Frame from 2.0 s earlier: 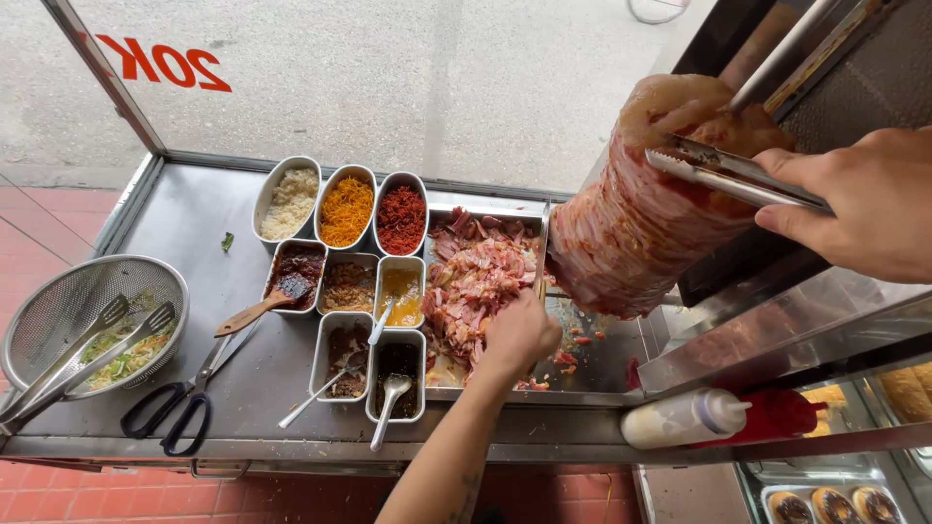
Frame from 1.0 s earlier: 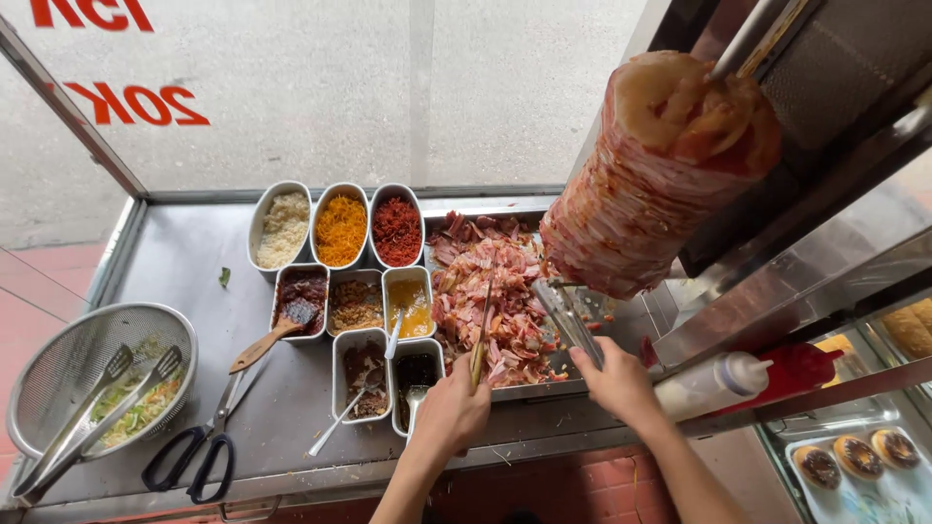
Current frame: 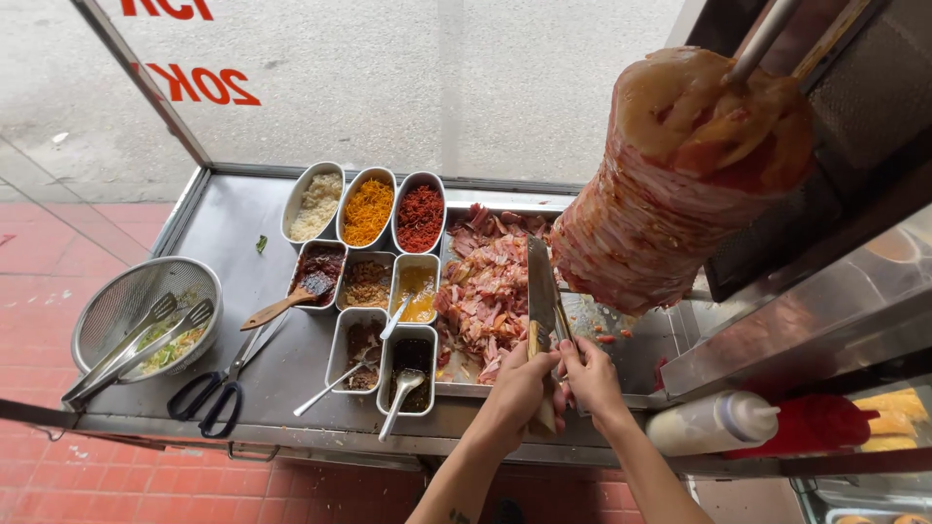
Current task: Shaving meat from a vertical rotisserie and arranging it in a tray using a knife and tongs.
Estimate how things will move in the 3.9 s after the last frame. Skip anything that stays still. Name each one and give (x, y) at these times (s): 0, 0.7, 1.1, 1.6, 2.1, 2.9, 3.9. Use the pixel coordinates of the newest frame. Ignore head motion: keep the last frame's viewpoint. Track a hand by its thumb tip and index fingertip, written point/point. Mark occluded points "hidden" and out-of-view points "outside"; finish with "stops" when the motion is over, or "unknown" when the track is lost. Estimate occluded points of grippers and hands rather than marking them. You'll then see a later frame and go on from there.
long knife with wooden handle: (540, 309) (497, 297) (471, 338) (437, 291) (535, 185) (567, 141) (573, 110)
short steel tongs with serrated tips: (568, 338) (568, 351) (525, 345) (538, 330) (687, 133) (682, 84) (681, 85)
left hand: (551, 354)/(560, 351) (505, 342)/(510, 342) (452, 392)/(457, 395) (418, 355)/(425, 352) (528, 281)/(530, 241) (570, 260)/(544, 220) (583, 218)/(573, 206)
right hand: (565, 345)/(556, 353) (578, 343)/(548, 357) (532, 335)/(518, 356) (544, 338)/(535, 344) (718, 161)/(746, 112) (687, 89)/(716, 62) (697, 89)/(726, 65)

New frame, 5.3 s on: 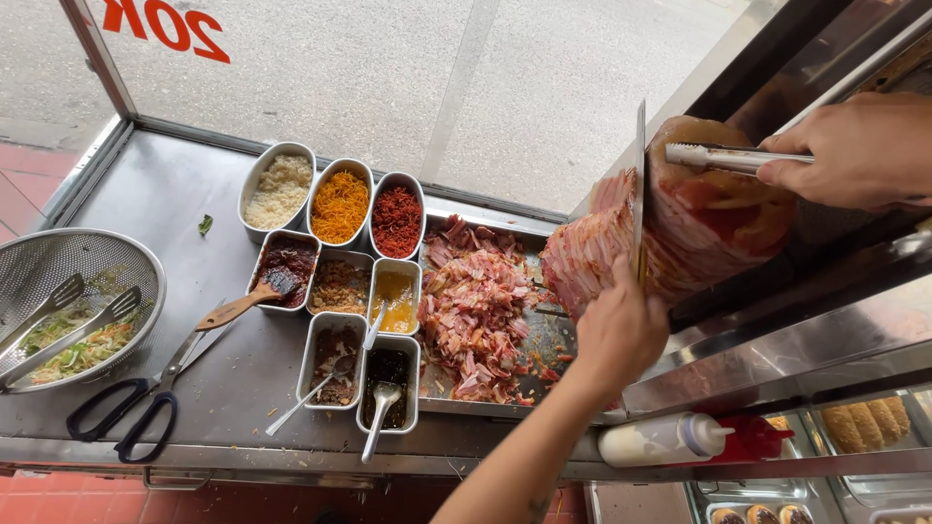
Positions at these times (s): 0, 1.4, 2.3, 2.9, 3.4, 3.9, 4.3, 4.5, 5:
long knife with wooden handle: (639, 196) (625, 256) (623, 255) (594, 283) (585, 249) (560, 275) (565, 273) (572, 281) (559, 278)
short steel tongs with serrated tips: (743, 160) (746, 167) (753, 175) (753, 177) (750, 184) (748, 195) (751, 207) stops
left hand: (648, 299)/(617, 259) (631, 338)/(608, 325) (608, 335)/(581, 320) (575, 363)/(560, 349) (576, 311)/(552, 296) (554, 339)/(535, 327) (553, 354)/(542, 334) (567, 364)/(536, 325) (558, 352)/(536, 334)
right hand: (771, 170)/(783, 150) (766, 184)/(776, 160) (775, 189)/(787, 165) (783, 196)/(783, 172) (777, 204)/(784, 180) (778, 218)/(783, 187) (787, 232)/(789, 193) (789, 234)/(788, 199) (792, 231)/(779, 204)

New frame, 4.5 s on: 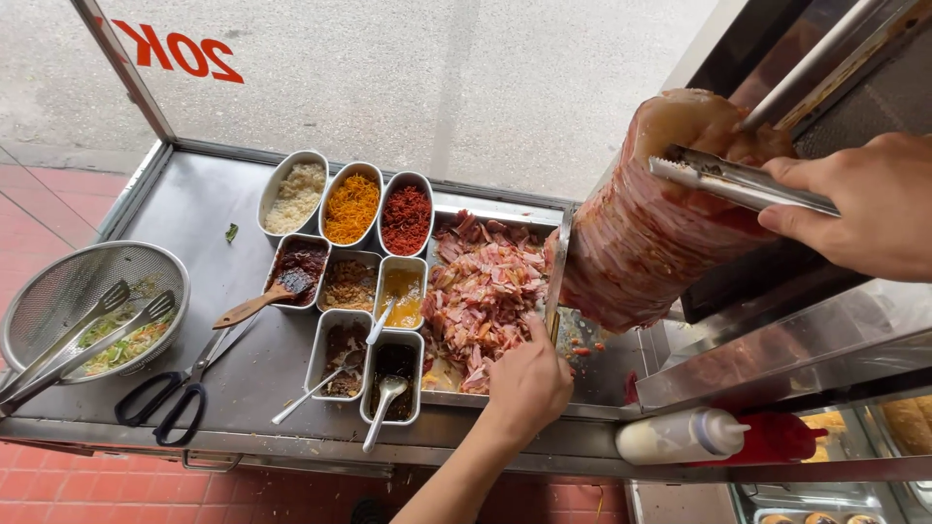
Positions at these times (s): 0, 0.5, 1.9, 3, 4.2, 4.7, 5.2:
long knife with wooden handle: (558, 274) (549, 270) (484, 313) (459, 319) (528, 307) (485, 338) (595, 254)
short steel tongs with serrated tips: (740, 183) (743, 183) (796, 249) (533, 329) (546, 401) (554, 372) (777, 202)
left hand: (553, 358)/(523, 319) (548, 345)/(529, 327) (474, 377)/(474, 370) (447, 383)/(451, 371) (541, 320)/(537, 327) (473, 405)/(473, 403) (592, 353)/(586, 307)
right hand: (776, 213)/(780, 174) (780, 210)/(768, 181) (815, 314)/(849, 241) (535, 333)/(523, 339) (545, 378)/(536, 378) (561, 371)/(537, 376) (812, 245)/(835, 194)

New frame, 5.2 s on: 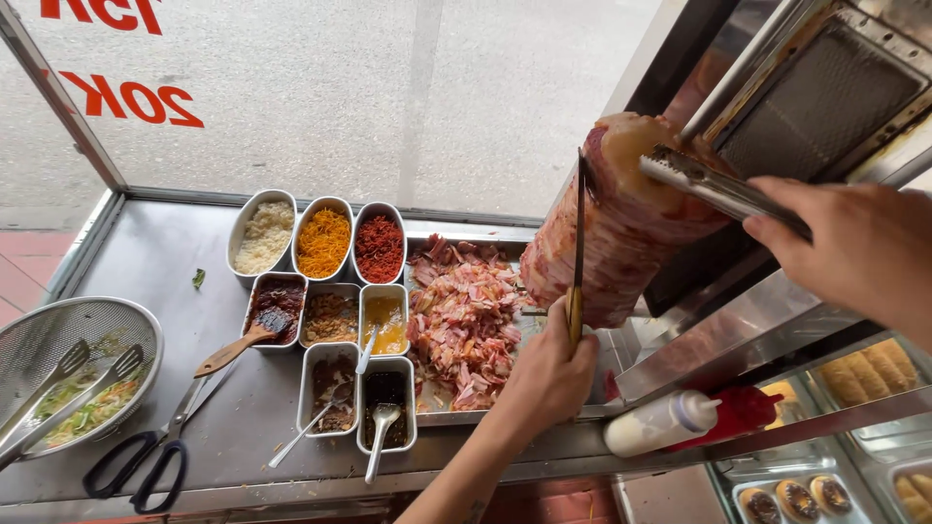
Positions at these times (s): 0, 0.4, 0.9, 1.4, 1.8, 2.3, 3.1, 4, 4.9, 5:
long knife with wooden handle: (578, 250) (596, 170) (600, 136) (590, 159) (586, 165) (585, 219) (580, 227) (576, 243) (574, 234) (572, 246)
short steel tongs with serrated tips: (724, 191) (675, 149) (676, 141) (675, 142) (680, 143) (683, 147) (692, 155) (695, 156) (686, 165) (684, 165)
left hand: (588, 339)/(575, 300) (611, 268)/(579, 257) (611, 225)/(594, 221) (604, 257)/(583, 235) (600, 264)/(574, 229) (600, 322)/(569, 279) (597, 317)/(567, 282) (591, 335)/(555, 298) (579, 299)/(550, 282) (571, 325)/(552, 314)
right hand: (757, 223)/(768, 179) (700, 157)/(711, 141) (698, 148)/(711, 130) (700, 145)/(717, 131) (704, 150)/(721, 131) (707, 156)/(724, 133) (719, 164)/(727, 147) (723, 172)/(733, 142) (707, 181)/(721, 151) (703, 179)/(720, 149)

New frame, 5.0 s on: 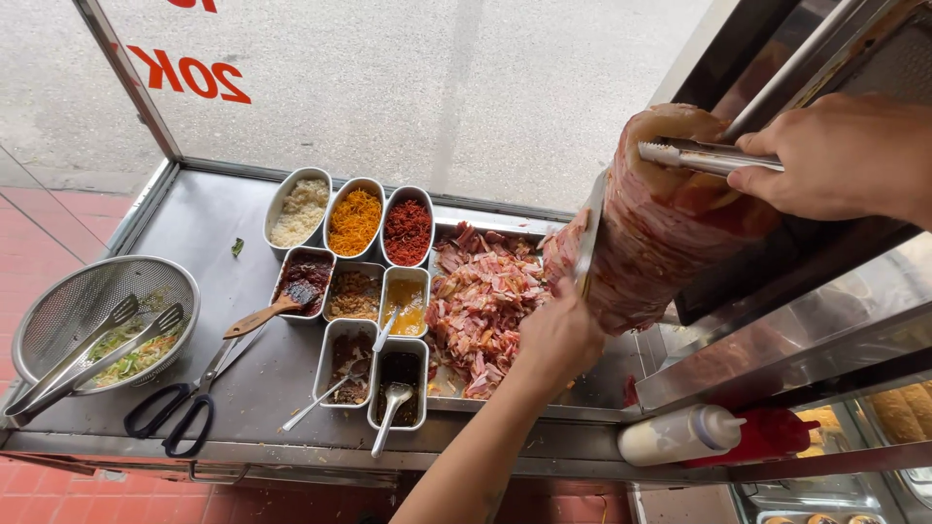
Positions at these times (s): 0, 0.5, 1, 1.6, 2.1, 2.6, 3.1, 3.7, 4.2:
long knife with wooden handle: (590, 237) (562, 273) (564, 253) (550, 278) (542, 290) (542, 271) (536, 284) (468, 315) (439, 318)
short steel tongs with serrated tips: (718, 159) (717, 163) (729, 171) (734, 174) (729, 181) (734, 184) (728, 187) (696, 247) (540, 317)
stack of layered meat on a spit: (666, 218) (666, 218) (666, 218) (666, 218) (648, 221) (646, 216) (642, 216) (640, 206) (640, 206)
left hand: (581, 318)/(563, 305) (557, 358)/(525, 319) (556, 327)/(539, 313) (550, 358)/(526, 336) (540, 367)/(515, 337) (545, 331)/(531, 325) (538, 349)/(524, 337) (465, 375)/(458, 346) (426, 378)/(426, 355)
right hand: (736, 176)/(760, 144) (740, 183)/(761, 153) (758, 191)/(773, 158) (765, 196)/(780, 158) (762, 204)/(774, 168) (769, 207)/(767, 183) (762, 214)/(768, 192) (721, 306)/(736, 263) (539, 344)/(539, 354)

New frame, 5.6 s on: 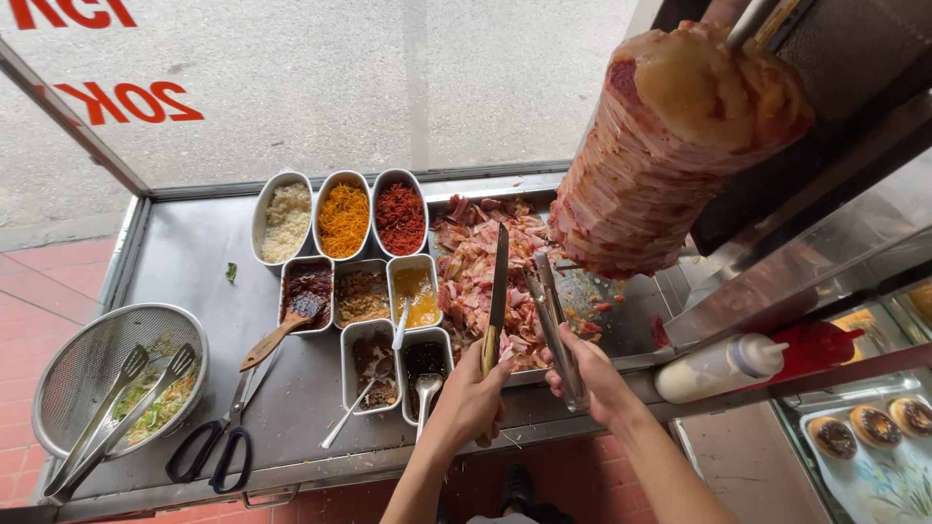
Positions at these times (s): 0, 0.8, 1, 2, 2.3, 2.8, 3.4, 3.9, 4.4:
long knife with wooden handle: (497, 298) (491, 315) (517, 273) (620, 140) (627, 138) (625, 134) (616, 130) (615, 84) (613, 101)
short steel tongs with serrated tips: (556, 332) (574, 350) (618, 291) (708, 72) (705, 72) (699, 68) (700, 73) (706, 73) (714, 75)
left hand: (505, 359)/(501, 346) (498, 370)/(493, 362) (523, 346)/(515, 318) (639, 258)/(586, 222) (641, 265)/(589, 218) (640, 261)/(588, 219) (630, 253)/(594, 208) (627, 192)/(615, 196) (629, 223)/(590, 176)
right hand: (566, 326)/(546, 339) (584, 336)/(575, 371) (636, 316)/(626, 316) (750, 73)/(780, 60) (739, 79)/(779, 65) (734, 73)/(794, 71) (740, 76)/(783, 68) (741, 78)/(780, 69) (747, 82)/(789, 68)

